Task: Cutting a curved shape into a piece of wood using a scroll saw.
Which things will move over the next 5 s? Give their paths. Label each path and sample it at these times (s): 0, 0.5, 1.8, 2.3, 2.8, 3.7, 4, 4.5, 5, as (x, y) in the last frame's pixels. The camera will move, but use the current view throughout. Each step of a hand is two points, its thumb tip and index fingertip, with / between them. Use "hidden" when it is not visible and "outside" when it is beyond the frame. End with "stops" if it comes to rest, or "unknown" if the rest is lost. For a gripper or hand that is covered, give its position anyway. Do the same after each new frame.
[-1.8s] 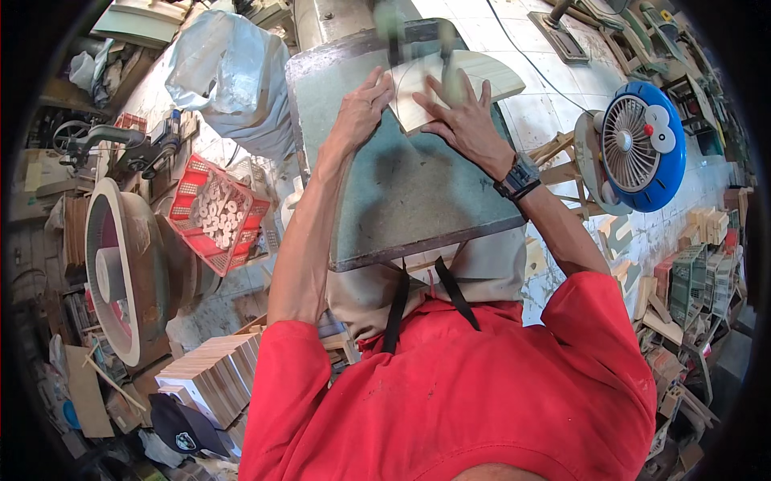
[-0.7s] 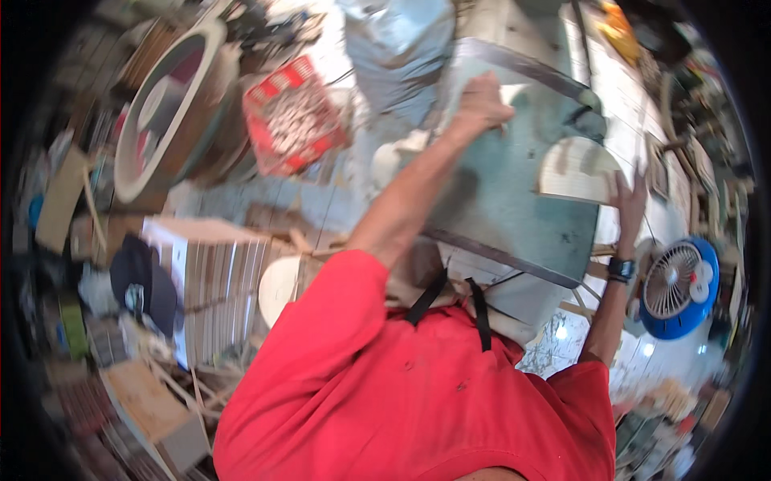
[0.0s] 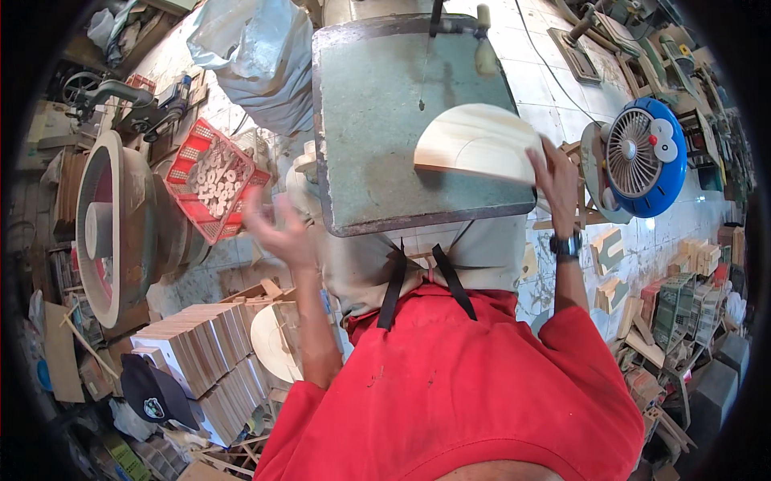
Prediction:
semicircular wooden board: (477, 143) (426, 197) (388, 138) (388, 137) stops
left hand: (281, 194)/(255, 190) (456, 241)/(411, 179) (378, 183)/(393, 106) unknown
right hand: (531, 148)/(536, 135) (474, 229)/(487, 194) (411, 180)/(426, 114) (411, 180)/(427, 113) unknown

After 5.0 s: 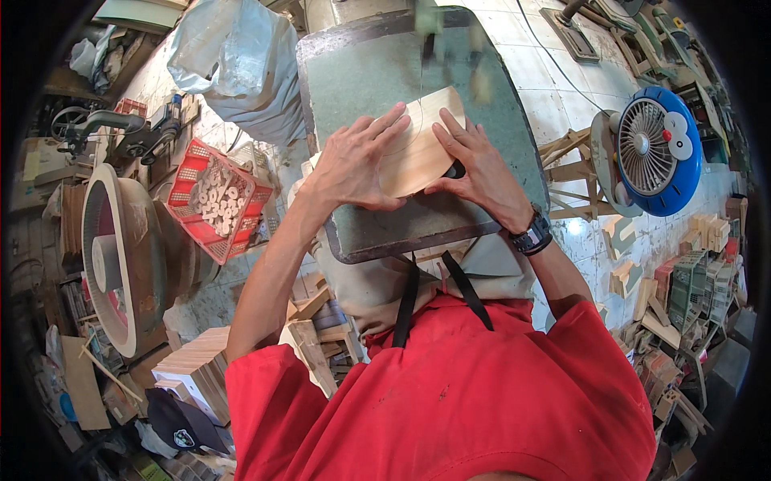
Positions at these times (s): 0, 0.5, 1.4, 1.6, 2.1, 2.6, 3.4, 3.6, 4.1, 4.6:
semicircular wooden board: (399, 146) (400, 146) (407, 142) (407, 143) (407, 140) (409, 138) (413, 135) stops
right hand: (429, 190)/(434, 124) (436, 187)/(434, 122) (433, 189)/(435, 132) (433, 189)/(435, 132) (437, 185)/(436, 127) (443, 180)/(438, 124) (447, 176)/(436, 118) stops

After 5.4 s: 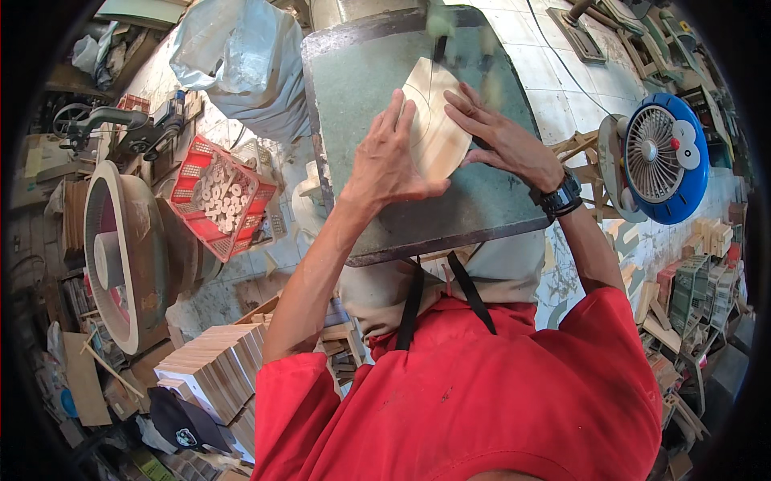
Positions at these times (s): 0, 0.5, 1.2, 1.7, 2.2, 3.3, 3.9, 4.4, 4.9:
left hand: (440, 181)/(405, 103) (442, 176)/(404, 101) (420, 195)/(407, 100) (426, 190)/(404, 100) (434, 188)/(402, 101) (441, 176)/(395, 96) (421, 167)/(411, 77) (424, 167)/(405, 76) (426, 165)/(403, 75)
right hand: (465, 167)/(445, 108) (454, 187)/(444, 129) (453, 175)/(440, 120) (455, 173)/(439, 117) (458, 166)/(442, 112) (418, 199)/(444, 127) (424, 199)/(444, 122) (428, 198)/(443, 119) (433, 193)/(440, 113)

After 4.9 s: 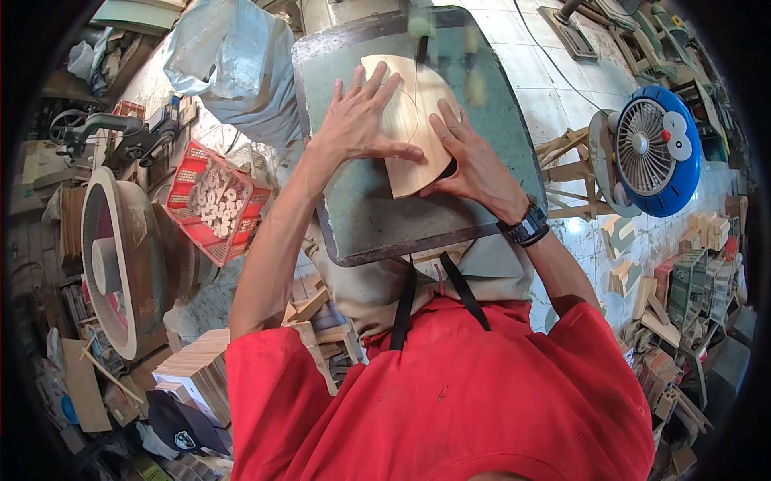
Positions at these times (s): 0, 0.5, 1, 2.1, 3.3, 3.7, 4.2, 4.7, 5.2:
semicircular wooden board: (413, 119) (413, 117) (412, 115) (411, 110) (410, 107) (409, 105) stops
left hand: (417, 164)/(393, 76) (419, 157)/(388, 74) (420, 155)/(386, 73) (402, 171)/(409, 91) (408, 165)/(405, 85) (410, 165)/(403, 84) (416, 163)/(400, 84) (418, 159)/(397, 83) (418, 157)/(397, 81)
right hand: (424, 192)/(429, 113) (430, 190)/(431, 111) (431, 188)/(430, 110) (412, 205)/(420, 149) (421, 188)/(422, 139) (423, 186)/(423, 137) (432, 182)/(426, 133) (437, 179)/(427, 128) (436, 177)/(427, 127)

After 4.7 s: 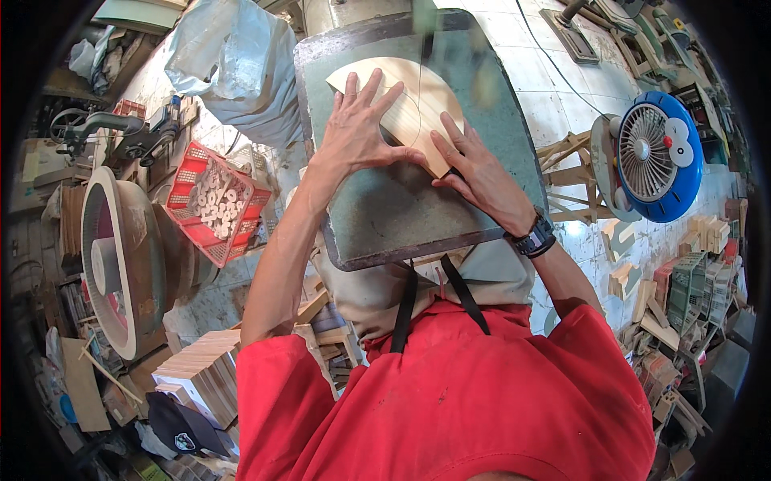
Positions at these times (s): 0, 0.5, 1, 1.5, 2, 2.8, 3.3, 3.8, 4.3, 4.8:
semicircular wooden board: (410, 106) (409, 104) (407, 102) (406, 102) (403, 100) (397, 98) (395, 97) (393, 96) stops
left hand: (420, 163)/(401, 86) (420, 161)/(400, 85) (422, 158)/(398, 82) (425, 156)/(399, 82) (404, 143)/(398, 76) (405, 142)/(392, 75) (407, 139)/(389, 76) (407, 138)/(388, 75) (408, 137)/(383, 75) (408, 134)/(382, 73)
right hand: (439, 184)/(430, 133) (439, 181)/(430, 132) (440, 178)/(431, 130) (444, 174)/(435, 129) (442, 169)/(430, 126) (444, 162)/(430, 122) (448, 158)/(432, 120) unknown

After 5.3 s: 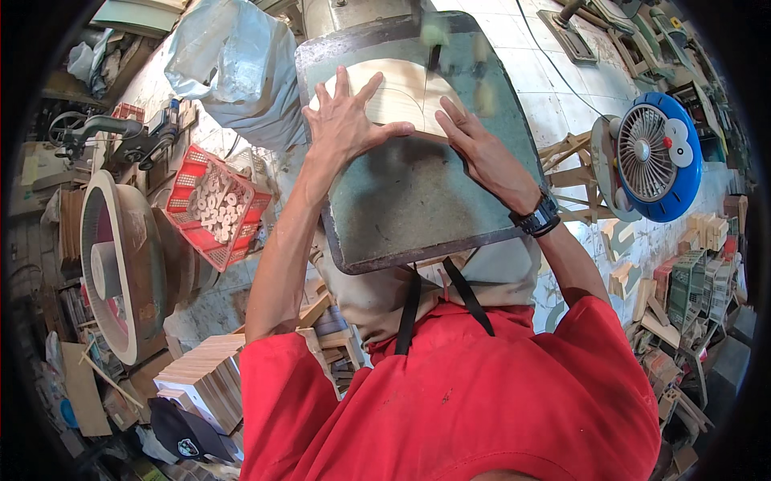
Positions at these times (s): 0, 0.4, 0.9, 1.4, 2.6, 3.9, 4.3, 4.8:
left hand: (411, 135)/(377, 78) (412, 133)/(376, 76) (409, 136)/(373, 76) (409, 132)/(372, 76) (407, 128)/(365, 77) (407, 128)/(372, 73) (392, 133)/(391, 74) (389, 130)/(394, 73)
right hand: (467, 147)/(436, 111) (468, 143)/(436, 107) (462, 137)/(434, 104) (453, 132)/(430, 102) (458, 127)/(431, 95) (453, 119)/(425, 90) stops

